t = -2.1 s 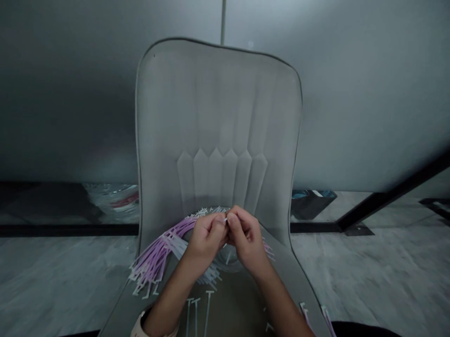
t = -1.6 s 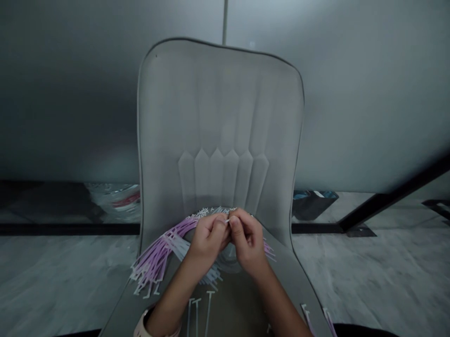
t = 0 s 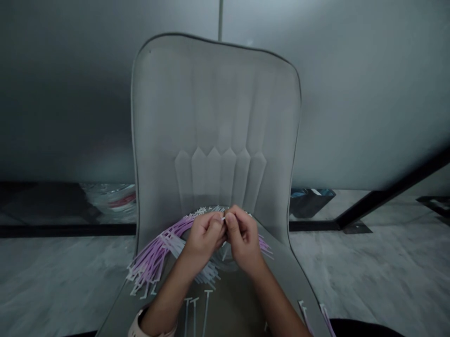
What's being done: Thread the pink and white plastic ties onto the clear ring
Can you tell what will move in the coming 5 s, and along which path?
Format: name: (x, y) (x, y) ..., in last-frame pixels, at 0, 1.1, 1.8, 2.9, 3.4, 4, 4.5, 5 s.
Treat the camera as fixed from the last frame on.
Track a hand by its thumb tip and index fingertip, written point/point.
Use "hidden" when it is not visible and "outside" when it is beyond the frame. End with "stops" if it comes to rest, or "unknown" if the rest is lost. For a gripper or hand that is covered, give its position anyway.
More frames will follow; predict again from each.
pink plastic tie with white tip: (230, 222) (246, 243) (250, 242) hidden (248, 238) (235, 215) (231, 217) (231, 217)
left hand: (228, 214)/(216, 233) (223, 217)/(213, 229) (235, 219)/(223, 234) (220, 211)/(212, 223) (225, 215)/(215, 232) (228, 211)/(218, 229) stops
right hand: (227, 213)/(228, 231) (233, 220)/(243, 238) (241, 219)/(244, 236) (230, 237)/(227, 240) (236, 213)/(235, 228) (235, 204)/(236, 223) (231, 207)/(233, 225) (230, 207)/(232, 225)

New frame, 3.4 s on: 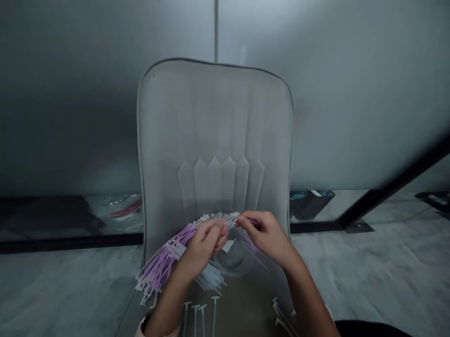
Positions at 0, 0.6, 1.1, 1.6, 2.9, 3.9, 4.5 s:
pink plastic tie with white tip: (250, 242) (237, 221) (234, 223) (233, 223) (235, 226) (233, 221) (234, 222)

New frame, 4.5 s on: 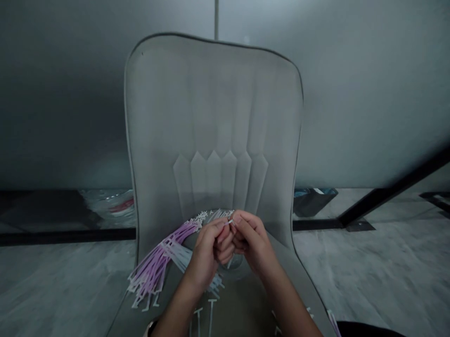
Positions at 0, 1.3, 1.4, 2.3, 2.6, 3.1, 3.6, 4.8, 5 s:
right hand: (234, 216)/(237, 233) (231, 218)/(236, 236) (232, 219)/(235, 237) (229, 219)/(233, 238) (228, 219)/(230, 237) (232, 219)/(234, 238) (231, 219)/(234, 238) (227, 222)/(229, 240) (227, 222)/(229, 240)

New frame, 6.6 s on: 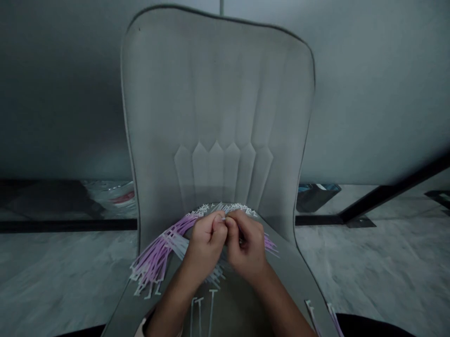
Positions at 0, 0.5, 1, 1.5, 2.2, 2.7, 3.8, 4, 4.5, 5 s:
pink plastic tie with white tip: (229, 221) (232, 223) (237, 220) (237, 221) (241, 216) (241, 214) (236, 220) stops
left hand: (223, 215)/(221, 234) (228, 219)/(222, 241) (232, 220)/(229, 241) (230, 223)/(238, 233) (233, 219)/(226, 233) (228, 216)/(219, 235) (232, 220)/(216, 238) (231, 219)/(217, 238) (227, 212)/(222, 233) (230, 217)/(215, 235)
right hand: (226, 222)/(225, 235) (230, 218)/(230, 236) (232, 217)/(235, 236) (235, 215)/(239, 233) (240, 207)/(240, 223) (240, 206)/(242, 223) (235, 213)/(239, 230) (235, 209)/(240, 228) (237, 207)/(239, 228) (234, 211)/(237, 229)

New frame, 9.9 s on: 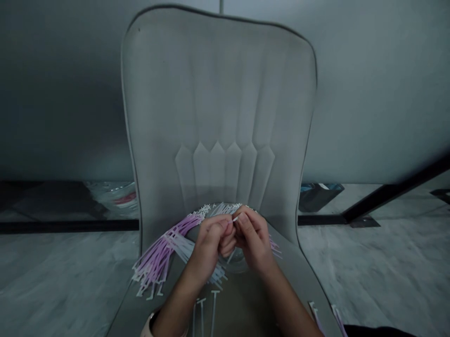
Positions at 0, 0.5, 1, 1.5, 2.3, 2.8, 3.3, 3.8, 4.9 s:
right hand: (239, 213)/(240, 232) (237, 215)/(236, 233) (234, 214)/(234, 233) (234, 215)/(232, 234) (232, 220)/(232, 239) (237, 216)/(235, 235) stops

